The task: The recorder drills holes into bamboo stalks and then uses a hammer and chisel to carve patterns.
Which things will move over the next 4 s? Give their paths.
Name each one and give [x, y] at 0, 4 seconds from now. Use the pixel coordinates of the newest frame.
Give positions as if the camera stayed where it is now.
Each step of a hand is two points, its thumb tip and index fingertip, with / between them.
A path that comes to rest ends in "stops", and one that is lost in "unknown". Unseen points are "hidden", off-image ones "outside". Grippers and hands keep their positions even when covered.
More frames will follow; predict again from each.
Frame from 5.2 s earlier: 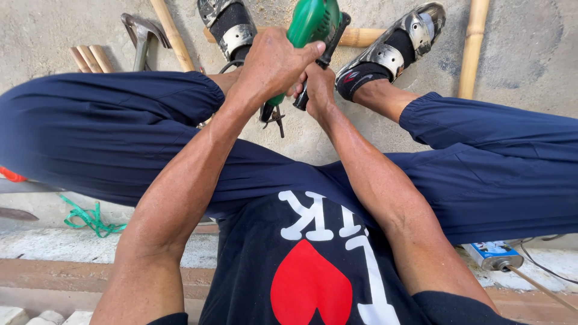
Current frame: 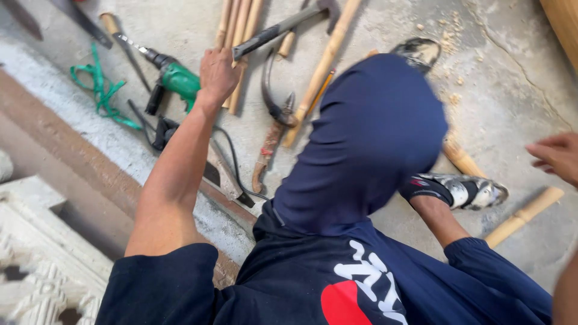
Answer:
claw hammer with grey handle: [284, 27] [403, 91]
left hand: [238, 67]/[225, 62] [427, 97]/[415, 91]

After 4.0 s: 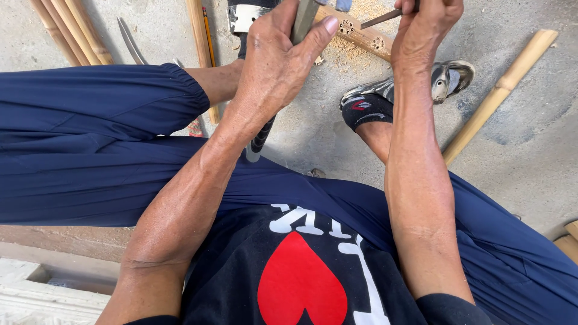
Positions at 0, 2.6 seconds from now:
claw hammer with grey handle: [300, 29] [447, 14]
left hand: [333, 27]/[322, 16] [530, 45]/[511, 17]
right hand: outside/[417, 2] [429, 18]/outside

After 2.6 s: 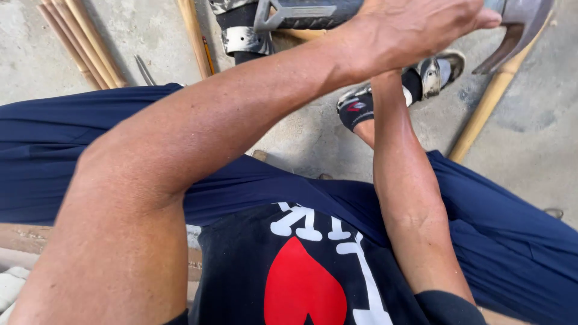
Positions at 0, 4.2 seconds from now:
left hand: [481, 27]/[459, 4] [255, 4]/[251, 22]
right hand: [398, 16]/[384, 2] [294, 8]/[300, 13]

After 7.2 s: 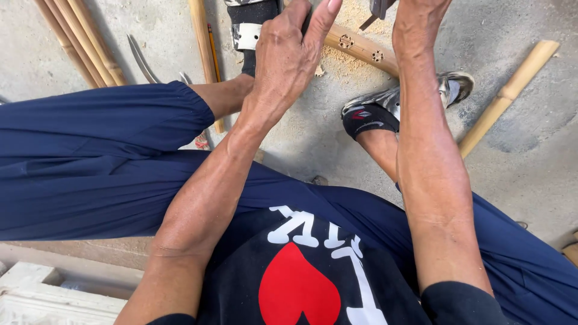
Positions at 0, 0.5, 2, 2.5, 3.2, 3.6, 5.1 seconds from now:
claw hammer with grey handle: [307, 20] [312, 20] [324, 18] [332, 11] outside [315, 11] [342, 12]
thin metal chisel: hidden [364, 19] hidden hidden [391, 0] [367, 22] hidden
left hand: [333, 14]/[319, 32] [336, 20]/[329, 20] [350, 15]/[342, 7] unknown

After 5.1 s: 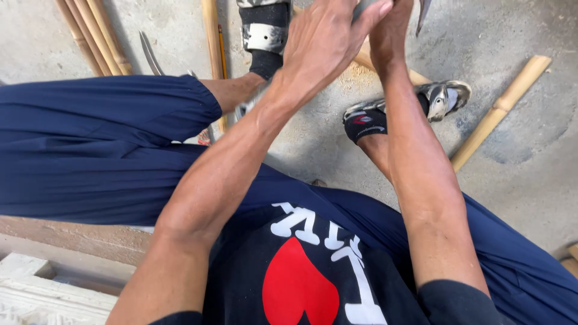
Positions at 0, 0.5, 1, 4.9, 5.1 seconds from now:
claw hammer with grey handle: [348, 20] [316, 27] [334, 27] [371, 32] [361, 30]
thin metal chisel: hidden [378, 28] hidden [424, 26] [417, 25]
left hand: [383, 10]/[361, 5] [342, 22]/[333, 24] [364, 16]/[351, 14] [421, 19]/[414, 18] [409, 19]/[397, 11]

